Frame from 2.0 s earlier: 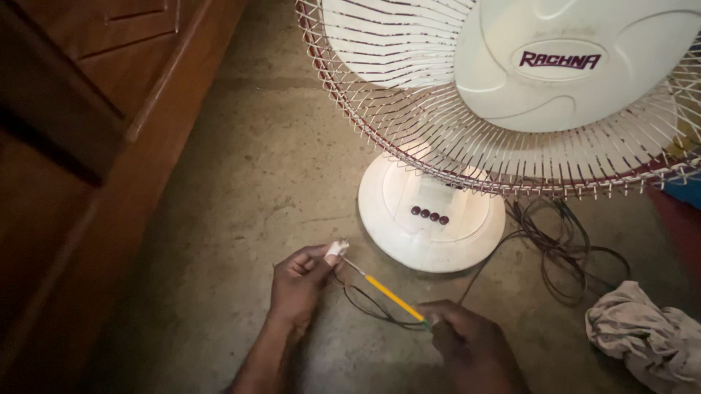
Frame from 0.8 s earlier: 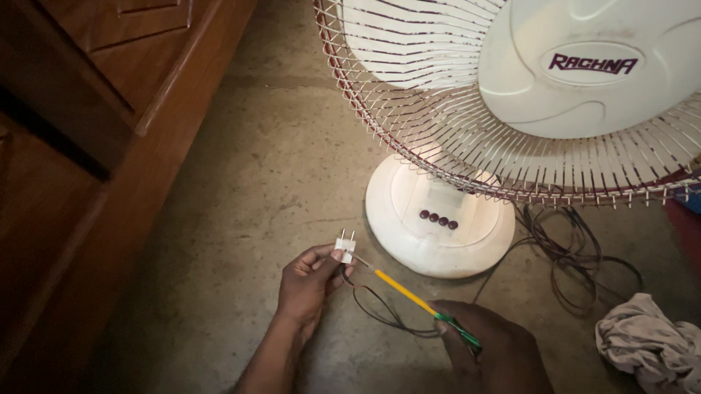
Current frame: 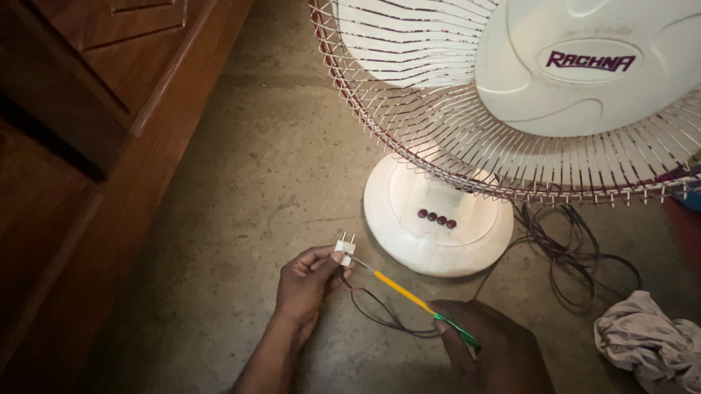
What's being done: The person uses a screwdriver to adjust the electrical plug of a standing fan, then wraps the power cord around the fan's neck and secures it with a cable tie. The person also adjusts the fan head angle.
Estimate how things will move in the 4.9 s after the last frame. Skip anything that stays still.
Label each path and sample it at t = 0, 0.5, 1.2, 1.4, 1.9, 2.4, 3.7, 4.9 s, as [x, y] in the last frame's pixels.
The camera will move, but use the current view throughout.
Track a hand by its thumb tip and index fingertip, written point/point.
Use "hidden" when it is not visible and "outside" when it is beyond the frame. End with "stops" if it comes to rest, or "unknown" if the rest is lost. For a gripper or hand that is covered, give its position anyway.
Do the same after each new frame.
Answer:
white two-pin plug with dark cord: [345, 252] [345, 253] [346, 254] [347, 255] [350, 261] [355, 264] [352, 261] [349, 253]
left hand: [338, 254]/[344, 252] [339, 254]/[345, 250] [340, 254]/[347, 251] [340, 256]/[347, 252] [346, 262]/[350, 260] [351, 268]/[357, 266] [346, 262]/[351, 261] [343, 255]/[348, 255]
right hand: [437, 322]/[434, 302] [438, 323]/[439, 299] [438, 327]/[437, 302] [441, 327]/[440, 302] [441, 342]/[433, 312] [447, 322]/[440, 309] [456, 344]/[437, 307] [446, 317]/[439, 302]

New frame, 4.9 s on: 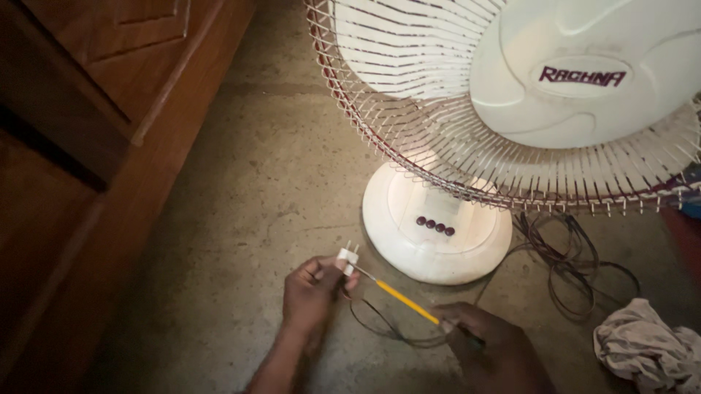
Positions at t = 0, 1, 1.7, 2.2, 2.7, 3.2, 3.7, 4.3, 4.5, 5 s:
yellow screwdriver with green handle: [417, 309] [427, 278] [436, 271] [425, 276] [431, 273] [429, 277] [422, 282] [403, 313] [407, 316] [412, 310]
white two-pin plug with dark cord: [347, 260] [403, 296] [401, 295] [404, 311] [409, 304] [407, 302] [376, 287] [343, 260] [343, 263] [348, 265]
left hand: [341, 263]/[346, 263] [401, 308]/[402, 277] [398, 301]/[398, 281] [393, 290]/[403, 313] [404, 305]/[401, 305] [406, 311]/[395, 289] [388, 296]/[366, 276] [332, 262]/[347, 250] [334, 261]/[343, 257] [341, 263]/[347, 260]
right hand: [443, 325]/[436, 310] [419, 324]/[415, 322] [427, 319]/[428, 319] [426, 325]/[421, 317] [428, 324]/[425, 314] [422, 325]/[420, 317] [426, 318]/[427, 312] [425, 345]/[418, 311] [432, 345]/[424, 318] [432, 337]/[427, 309]

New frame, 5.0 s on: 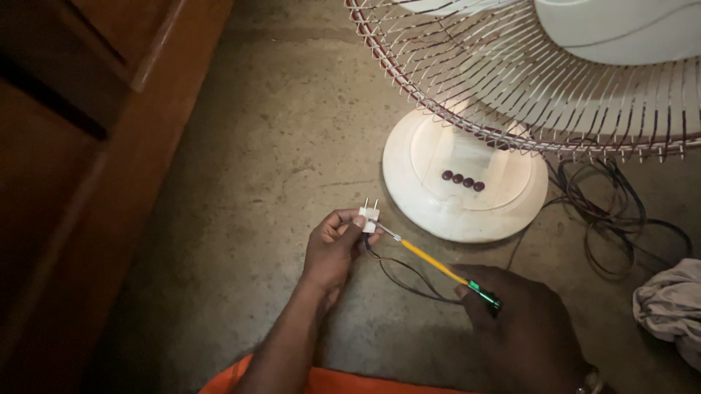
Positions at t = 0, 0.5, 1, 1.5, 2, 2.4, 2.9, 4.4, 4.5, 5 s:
yellow screwdriver with green handle: [438, 266] [435, 271] [436, 268] [435, 264] [456, 245] [484, 241] [598, 201] [603, 215] [654, 213] [597, 227]
white two-pin plug with dark cord: [368, 219] [369, 219] [372, 221] [368, 214] [415, 248] [468, 243] [568, 205] hidden hidden hidden
left hand: [360, 217]/[366, 214] [361, 221]/[366, 219] [366, 221]/[369, 219] [362, 218]/[365, 215] [406, 248]/[411, 234] [408, 251]/[406, 240] [408, 255]/[404, 246] [419, 106]/[429, 119] [481, 133]/[472, 144] [615, 246]/[579, 235]
right hand: [460, 294]/[455, 265] [458, 298]/[452, 282] [457, 289]/[454, 268] [454, 287]/[455, 276] [444, 296]/[454, 278] [502, 270]/[504, 247] [588, 228]/[601, 220] [621, 227]/[615, 208] [634, 222]/[631, 196] [640, 237]/[637, 203]

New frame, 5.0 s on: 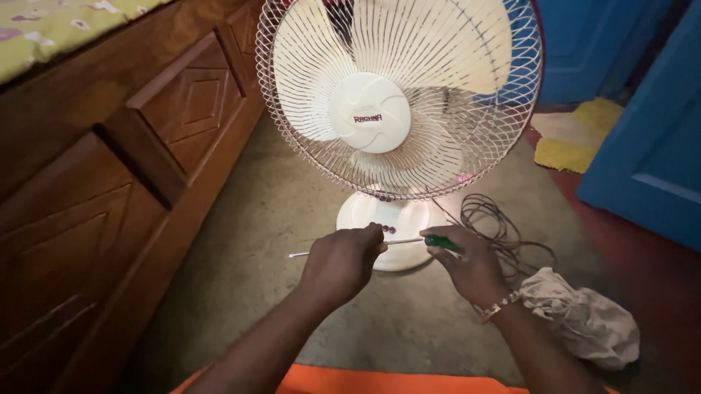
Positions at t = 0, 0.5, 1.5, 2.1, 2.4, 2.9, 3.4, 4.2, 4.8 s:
yellow screwdriver with green handle: [394, 243] [396, 247] [399, 255] [399, 260] [395, 267] [392, 261] [391, 261] [419, 247] [452, 249]
white Rachna fan with wire guard: [369, 119] [369, 119] [369, 119] [369, 119] [369, 119] [369, 119] [369, 119] [369, 119] [354, 138]
left hand: [383, 246]/[376, 244] [387, 250]/[378, 247] [402, 255]/[392, 264] [401, 261]/[397, 269] [399, 269]/[395, 272] [391, 267]/[391, 266] [391, 268]/[390, 272] [386, 244]/[376, 228] [395, 214]/[384, 207]
right hand: [430, 251]/[426, 233] [429, 255]/[426, 236] [430, 264]/[425, 243] [423, 270]/[421, 253] [413, 284]/[415, 266] [417, 278]/[413, 260] [417, 276]/[413, 259] [441, 257]/[442, 249] [472, 262]/[478, 260]

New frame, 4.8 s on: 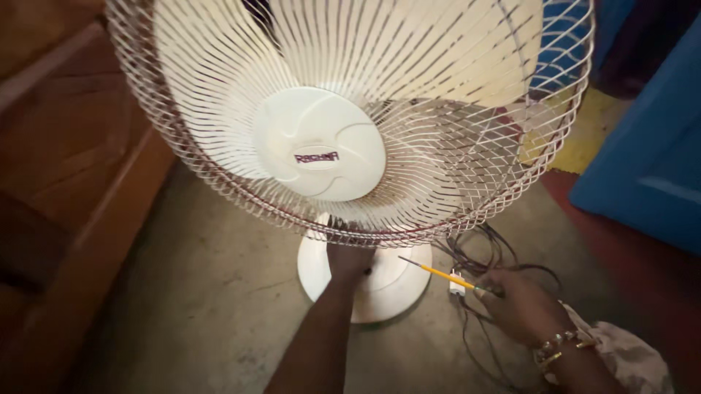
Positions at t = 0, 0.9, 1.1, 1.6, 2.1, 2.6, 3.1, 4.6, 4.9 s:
yellow screwdriver with green handle: [451, 278] [463, 283] [460, 287] [431, 289] [426, 285] [424, 284] [422, 280] [423, 283] [418, 287]
white Rachna fan with wire guard: [320, 156] [279, 198] [272, 201] [300, 184] [291, 179] [289, 180] [285, 178] [271, 173] [277, 172]
left hand: [376, 236]/[363, 227] [369, 255]/[360, 255] [359, 257]/[352, 258] [327, 276]/[339, 265] [336, 269]/[335, 257] [338, 276]/[331, 260] [339, 281]/[329, 257] [333, 265]/[338, 250] [334, 262]/[341, 249]
right hand: [479, 294]/[483, 288] [479, 295]/[482, 284] [478, 298]/[474, 289] [455, 297]/[456, 292] [452, 295]/[450, 287] [448, 294]/[443, 285] [444, 293]/[453, 284] [449, 297]/[447, 284] [439, 300]/[445, 295]

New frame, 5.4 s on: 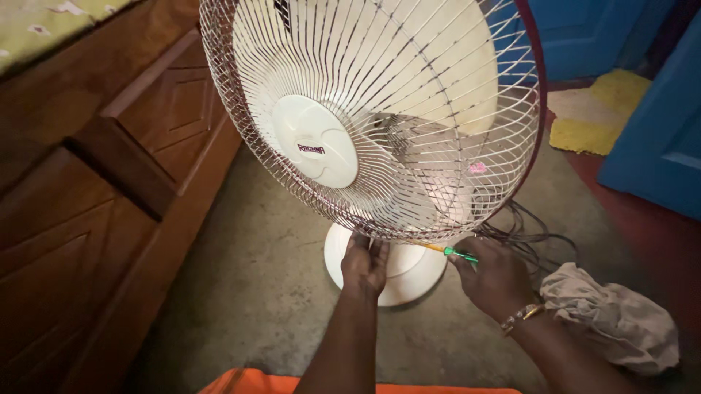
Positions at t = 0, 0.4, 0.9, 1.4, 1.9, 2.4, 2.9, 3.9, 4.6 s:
yellow screwdriver with green handle: [434, 247] [434, 246] [421, 259] [422, 253] [422, 253] [427, 254] [423, 256] [433, 252] [434, 256]
white Rachna fan with wire guard: [314, 148] [312, 146] [310, 147] [310, 146] [307, 147] [313, 147] [314, 150] [325, 148] [334, 150]
left hand: [360, 234]/[362, 220] [360, 233]/[363, 222] [362, 233]/[364, 224] [361, 233]/[362, 226] [359, 233]/[361, 226] [363, 234]/[365, 229] [364, 232]/[366, 227] [364, 235]/[368, 227] [367, 240]/[369, 234]
right hand: [451, 259]/[458, 252] [454, 261]/[463, 251] [436, 272]/[451, 264] [441, 260]/[447, 265] [437, 264]/[444, 259] [445, 268]/[449, 257] [438, 269]/[445, 270] [451, 265]/[459, 253] [461, 267]/[464, 263]

